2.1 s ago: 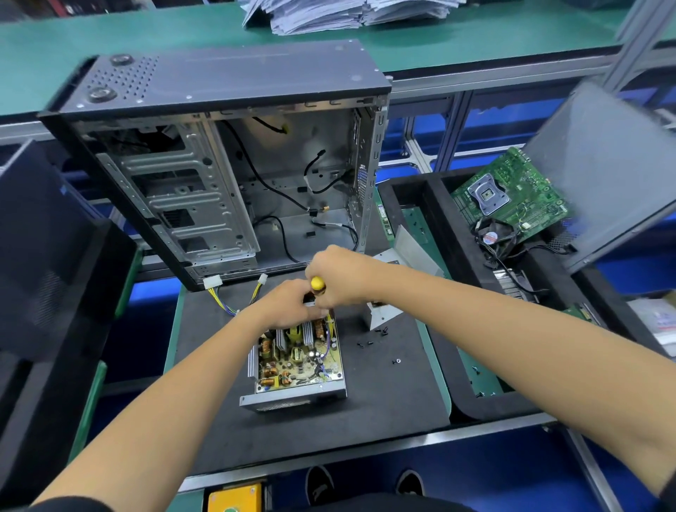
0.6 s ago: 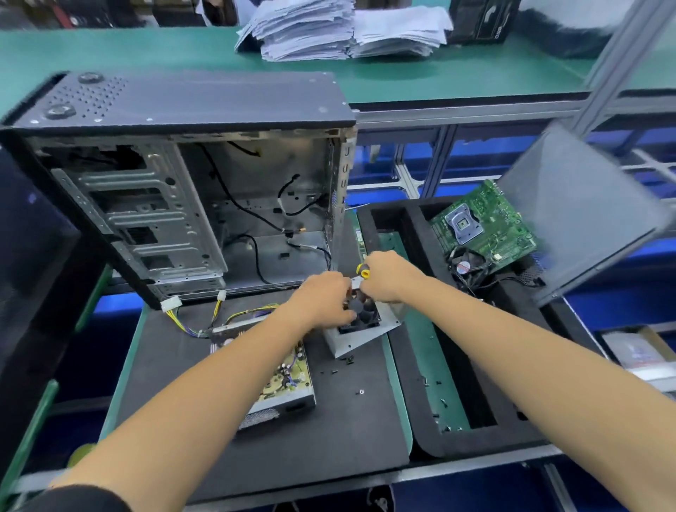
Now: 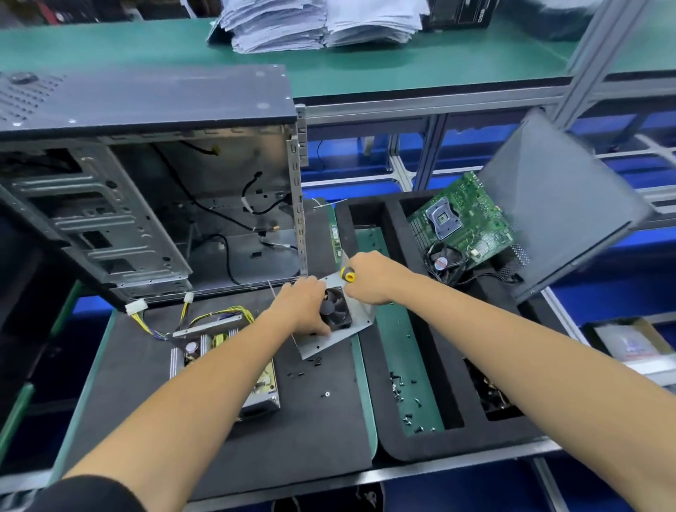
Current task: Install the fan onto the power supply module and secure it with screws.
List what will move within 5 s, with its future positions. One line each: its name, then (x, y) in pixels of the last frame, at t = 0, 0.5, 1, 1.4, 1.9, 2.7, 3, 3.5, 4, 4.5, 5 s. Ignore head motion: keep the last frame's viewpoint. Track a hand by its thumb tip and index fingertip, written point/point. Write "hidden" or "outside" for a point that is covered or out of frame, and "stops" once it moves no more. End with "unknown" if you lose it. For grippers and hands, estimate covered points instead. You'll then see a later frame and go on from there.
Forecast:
yellow and black screwdriver: (349, 277) (319, 244) (231, 260) (209, 272) (208, 260) (211, 284) (217, 286) (220, 291) (218, 286) (215, 295) (214, 337)
black cooling fan: (334, 308) (313, 281) (224, 305) (190, 321) (185, 308) (194, 313) (187, 318) (175, 346) (171, 349) (178, 361) (183, 395)
left hand: (331, 331)/(319, 295) (315, 305)/(310, 252) (196, 299)/(202, 288) (157, 316)/(181, 294) (175, 288)/(184, 264) (190, 283)/(193, 267) (195, 289)/(186, 281) (179, 328)/(170, 331) (168, 317)/(171, 327) (172, 337)/(181, 336) (182, 388)/(188, 372)
right hand: (355, 284)/(365, 280) (305, 255)/(325, 256) (218, 283)/(234, 275) (195, 297)/(184, 292) (183, 282)/(208, 276) (202, 306)/(207, 300) (206, 305)/(217, 303) (204, 311)/(209, 309) (212, 304)/(201, 307) (208, 315)/(201, 318) (189, 366)/(213, 358)

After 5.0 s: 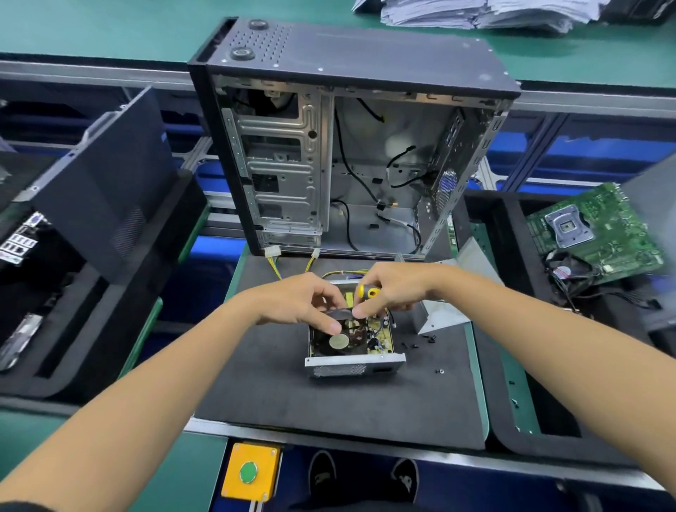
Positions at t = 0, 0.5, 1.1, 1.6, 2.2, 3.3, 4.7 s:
yellow and black screwdriver: (371, 292) (364, 325) (357, 334) (368, 301) (486, 265) (496, 269) (389, 210)
black cooling fan: (339, 337) (342, 348) (337, 354) (339, 351) hidden hidden (335, 355)
left hand: (341, 331)/(343, 318) (335, 353)/(347, 339) (332, 364)/(330, 350) (360, 342)/(350, 334) (442, 328)/(443, 328) (429, 326)/(433, 330) (335, 258)/(346, 253)
right hand: (350, 313)/(363, 312) (356, 343)/(369, 336) (354, 348)/(368, 330) (363, 319)/(373, 315) (464, 259)/(490, 269) (479, 264)/(499, 275) (386, 188)/(394, 201)

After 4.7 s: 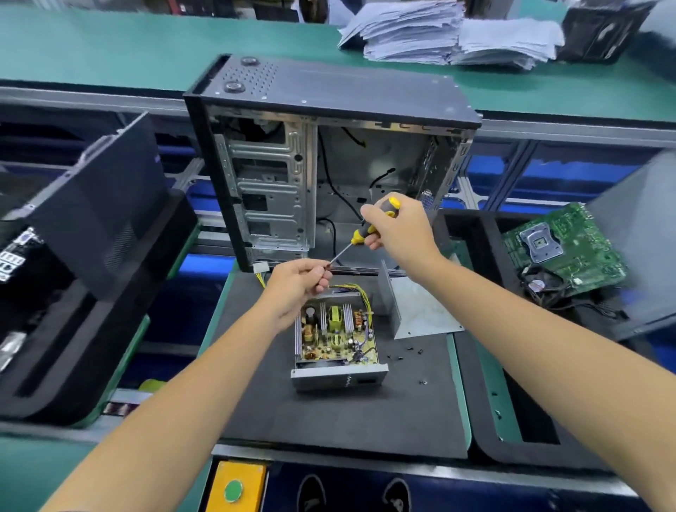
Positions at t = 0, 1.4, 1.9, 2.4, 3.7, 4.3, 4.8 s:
yellow and black screwdriver: (369, 226) (380, 251) (376, 253) (383, 226) (358, 218) (357, 218) (351, 218)
black cooling fan: (320, 365) (320, 365) (330, 365) (324, 318) (319, 288) stops
open metal power supply module: (337, 340) (337, 340) (340, 345) (342, 316) (337, 289) stops
small screw: (328, 264) (343, 302) (341, 304) (344, 275) (338, 258) stops
left hand: (319, 272)/(330, 267) (338, 306)/(323, 316) (329, 381)/(337, 358) (331, 304)/(343, 297) (324, 273)/(343, 265) (333, 269)/(341, 264) (333, 269)/(341, 264)
right hand: (365, 206)/(372, 218) (376, 234)/(384, 243) (371, 236)/(383, 244) (380, 206)/(387, 218) (341, 208)/(352, 214) (337, 214)/(351, 217) (330, 230)/(345, 224)

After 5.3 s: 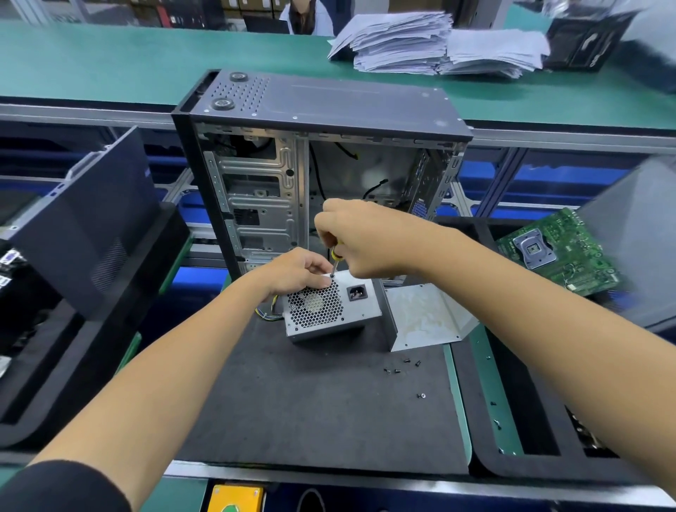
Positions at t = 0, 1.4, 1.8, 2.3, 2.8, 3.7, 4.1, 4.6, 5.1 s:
yellow and black screwdriver: (335, 253) (388, 382) (381, 392) (362, 248) (355, 259) (337, 265) (339, 263) (345, 260) (342, 268)
right hand: (333, 250)/(334, 244) (392, 409)/(409, 397) (393, 408)/(403, 411) (344, 267)/(344, 270) (338, 279)/(335, 279) (336, 271)/(333, 268) (333, 276)/(333, 277) (334, 266)/(336, 265) (334, 275)/(335, 273)

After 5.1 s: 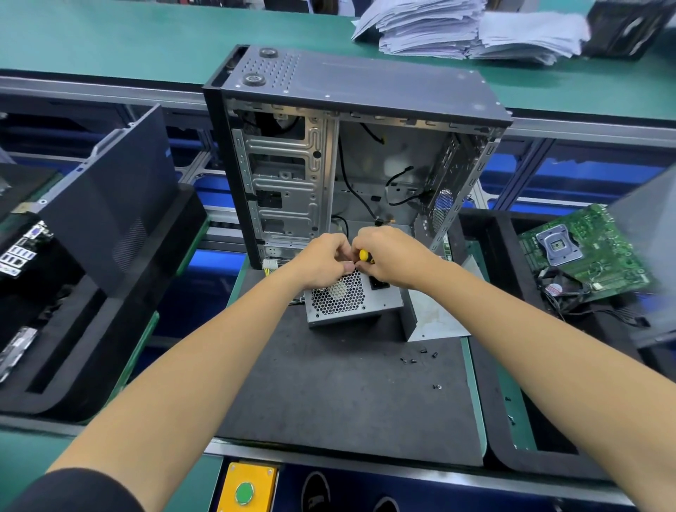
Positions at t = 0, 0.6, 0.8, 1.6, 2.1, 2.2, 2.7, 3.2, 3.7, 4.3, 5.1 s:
yellow and black screwdriver: (364, 255) (366, 249) (379, 222) (376, 213) (358, 212) (351, 212) (357, 243) (360, 247) (363, 241) (366, 234) (370, 231)
right hand: (356, 262)/(357, 260) (356, 260)/(358, 256) (368, 223)/(367, 222) (362, 194)/(377, 204) (326, 222)/(353, 215) (339, 223)/(349, 218) (337, 208)/(354, 205) (349, 208)/(370, 211) (355, 224)/(371, 220) (368, 218)/(376, 209) (376, 220)/(371, 221)

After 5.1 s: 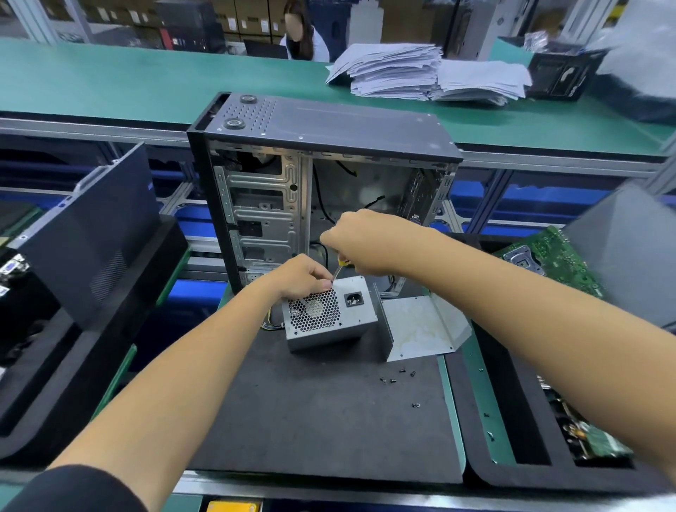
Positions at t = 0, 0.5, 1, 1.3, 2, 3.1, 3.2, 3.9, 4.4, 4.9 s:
yellow and black screwdriver: (343, 258) (336, 255) (336, 256) (337, 260) (339, 256) (336, 252) (335, 257) (331, 271) (333, 262) (335, 257)
right hand: (348, 247)/(343, 248) (344, 255)/(332, 257) (338, 250)/(333, 242) (334, 229)/(340, 234) (336, 240)/(342, 243) (342, 243)/(336, 236) (335, 246)/(332, 239) (331, 241)/(335, 244) (327, 247)/(332, 245) (335, 244)/(333, 240)

